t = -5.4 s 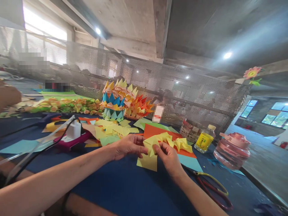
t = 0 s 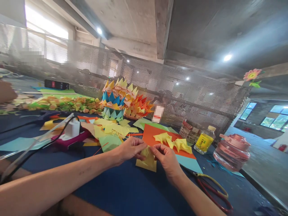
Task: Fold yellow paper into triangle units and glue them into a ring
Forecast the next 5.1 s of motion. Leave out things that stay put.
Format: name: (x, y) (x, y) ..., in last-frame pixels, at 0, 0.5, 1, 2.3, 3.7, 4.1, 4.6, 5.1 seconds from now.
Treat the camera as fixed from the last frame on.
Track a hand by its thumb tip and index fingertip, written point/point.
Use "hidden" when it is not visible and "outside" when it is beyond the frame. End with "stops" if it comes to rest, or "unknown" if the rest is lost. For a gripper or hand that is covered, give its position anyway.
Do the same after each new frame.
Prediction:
folded yellow paper piece: (148, 152) (148, 152) (150, 142) (145, 159) (147, 159) stops
left hand: (152, 145)/(148, 153) (152, 143)/(148, 152) (147, 138)/(147, 140) (137, 158)/(141, 162) (141, 158)/(138, 159) (143, 160)/(145, 163) (140, 161)/(140, 165) (143, 160)/(145, 156)
right hand: (150, 145)/(151, 151) (152, 143)/(154, 150) (151, 145)/(151, 147) (152, 162)/(150, 165) (148, 160)/(154, 165) (149, 161)/(154, 162) (154, 165)/(151, 160) (153, 165)/(150, 160)

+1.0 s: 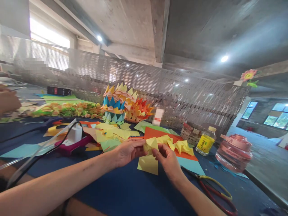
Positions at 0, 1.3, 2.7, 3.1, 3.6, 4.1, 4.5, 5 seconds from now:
folded yellow paper piece: (151, 145) (146, 162) (148, 162) (149, 161) (147, 163) stops
left hand: (148, 141)/(148, 143) (139, 161)/(142, 165) (143, 162)/(139, 162) (144, 163)/(146, 167) (141, 164)/(141, 168) (144, 163)/(147, 159) (144, 160)/(147, 159) (144, 160)/(148, 157)
right hand: (152, 148)/(152, 150) (153, 165)/(151, 168) (150, 163)/(155, 168) (150, 165)/(155, 165) (156, 168)/(153, 163) (154, 168)/(152, 163) (151, 167)/(152, 162) (151, 166)/(151, 162)

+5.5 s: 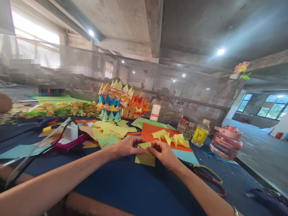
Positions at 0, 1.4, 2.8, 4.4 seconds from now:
folded yellow paper piece: (145, 146) (139, 153) (140, 153) (143, 155)
left hand: (148, 151)/(149, 146) (135, 153)/(137, 156) (137, 168)/(133, 166) (139, 160)/(143, 159)
right hand: (146, 148)/(150, 151) (141, 156)/(142, 157) (148, 160)/(138, 162) (148, 155)/(148, 157)

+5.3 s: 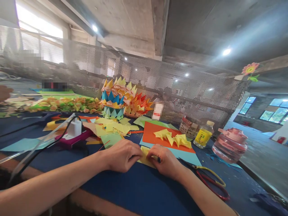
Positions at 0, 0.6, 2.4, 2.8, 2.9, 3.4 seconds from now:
left hand: (139, 156)/(142, 160) (138, 159)/(138, 164) (144, 167)/(140, 164) (144, 164)/(144, 160) (144, 163)/(147, 156) (142, 164)/(144, 165)
right hand: (151, 157)/(148, 161) (151, 158)/(149, 164) (157, 155)/(145, 153) (154, 155)/(151, 157) (153, 155)/(151, 158) (152, 159)/(147, 158)

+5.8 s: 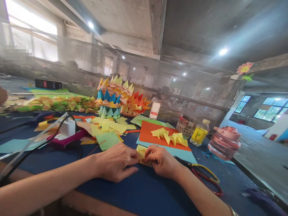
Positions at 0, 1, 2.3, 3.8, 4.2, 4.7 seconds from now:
folded yellow paper piece: (142, 154) (145, 155) (144, 153) (147, 155) (145, 154) (152, 142)
left hand: (137, 170)/(137, 168) (139, 164)/(145, 161) (139, 167)/(141, 163) unknown
right hand: (154, 161)/(143, 166) (151, 154)/(149, 155) (153, 159)/(147, 162) (158, 150)/(149, 149) (149, 149)/(156, 156) (157, 139)/(158, 144)

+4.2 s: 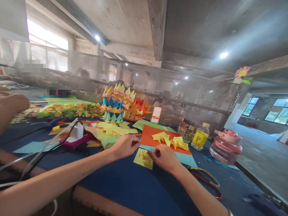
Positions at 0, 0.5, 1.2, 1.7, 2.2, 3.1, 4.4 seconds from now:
folded yellow paper piece: (145, 157) (151, 145) (149, 141) (149, 139) (151, 139) (152, 140) (151, 142)
left hand: (140, 143)/(140, 147) (151, 138)/(149, 142) (148, 137)/(149, 139) (148, 139)/(144, 140) (148, 139)/(145, 142) (150, 143)/(149, 138) (149, 143)/(148, 144)
right hand: (149, 152)/(155, 158) (156, 142)/(157, 147) (156, 141)/(157, 147) (154, 141)/(154, 139) (149, 144)/(153, 139) (153, 141)/(155, 144) (151, 142)/(151, 144)

